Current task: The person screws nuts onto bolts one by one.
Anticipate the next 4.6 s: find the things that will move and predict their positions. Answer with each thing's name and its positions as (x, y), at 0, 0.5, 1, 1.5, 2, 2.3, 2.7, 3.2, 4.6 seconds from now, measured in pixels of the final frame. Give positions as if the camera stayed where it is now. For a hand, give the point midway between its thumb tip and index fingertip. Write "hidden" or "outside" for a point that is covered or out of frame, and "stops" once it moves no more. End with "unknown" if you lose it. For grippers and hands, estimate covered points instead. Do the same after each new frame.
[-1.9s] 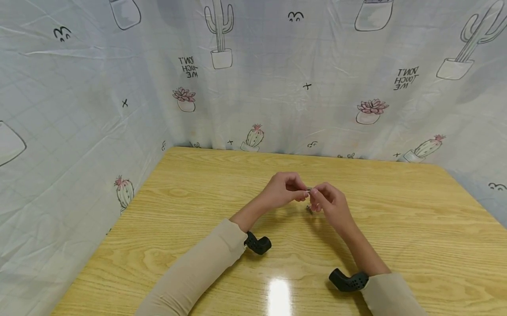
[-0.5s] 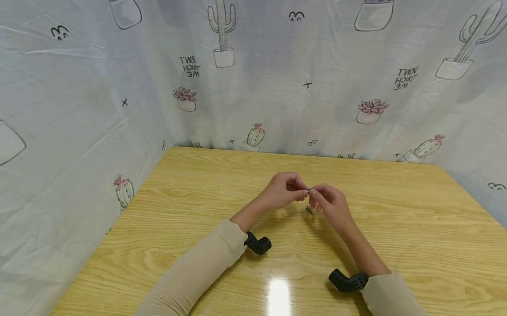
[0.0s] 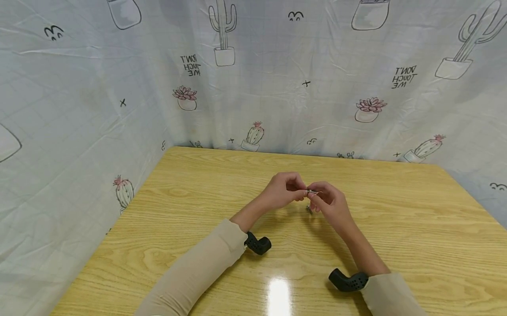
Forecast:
short silver bolt: (311, 191) (311, 191) (308, 185) (308, 183) (305, 182) (307, 183) (307, 185) (307, 183) (308, 179)
small silver nut: (308, 191) (311, 191) (307, 186) (307, 184) (306, 183) (306, 183) (308, 185) (305, 184) (308, 180)
left hand: (305, 193) (307, 194) (302, 187) (303, 185) (303, 185) (303, 185) (303, 187) (302, 185) (305, 182)
right hand: (308, 192) (311, 190) (309, 186) (309, 184) (306, 184) (305, 183) (308, 185) (304, 185) (308, 182)

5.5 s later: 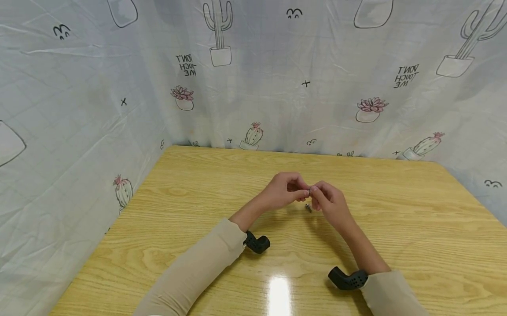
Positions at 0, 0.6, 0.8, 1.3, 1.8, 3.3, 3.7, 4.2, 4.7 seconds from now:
short silver bolt: (310, 190) (309, 189) (309, 189) (309, 188) hidden (309, 188) (309, 191) (308, 198) (307, 202)
small silver nut: hidden hidden hidden hidden hidden (307, 187) (307, 191) (306, 198) (305, 202)
right hand: (310, 193) (308, 192) (309, 193) (309, 190) (308, 191) (311, 190) (313, 193) (311, 200) (310, 204)

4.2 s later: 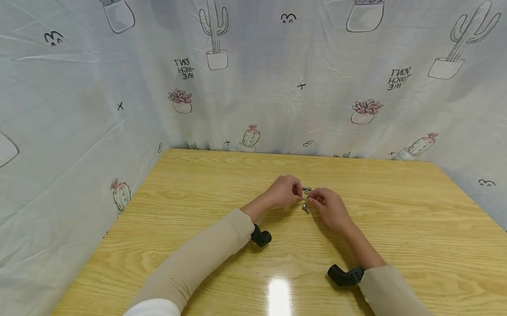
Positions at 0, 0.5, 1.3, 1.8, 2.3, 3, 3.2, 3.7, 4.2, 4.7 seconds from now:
long silver bolt: (306, 188) (306, 188) (305, 187) (305, 185) (300, 179) (294, 180) (294, 182) (297, 185) stops
left hand: (299, 199) (297, 203) (296, 186) (298, 186) (292, 183) (285, 184) (285, 185) (288, 188) stops
right hand: (307, 201) (305, 205) (326, 194) (328, 192) (315, 192) (305, 195) (307, 196) (306, 186) stops

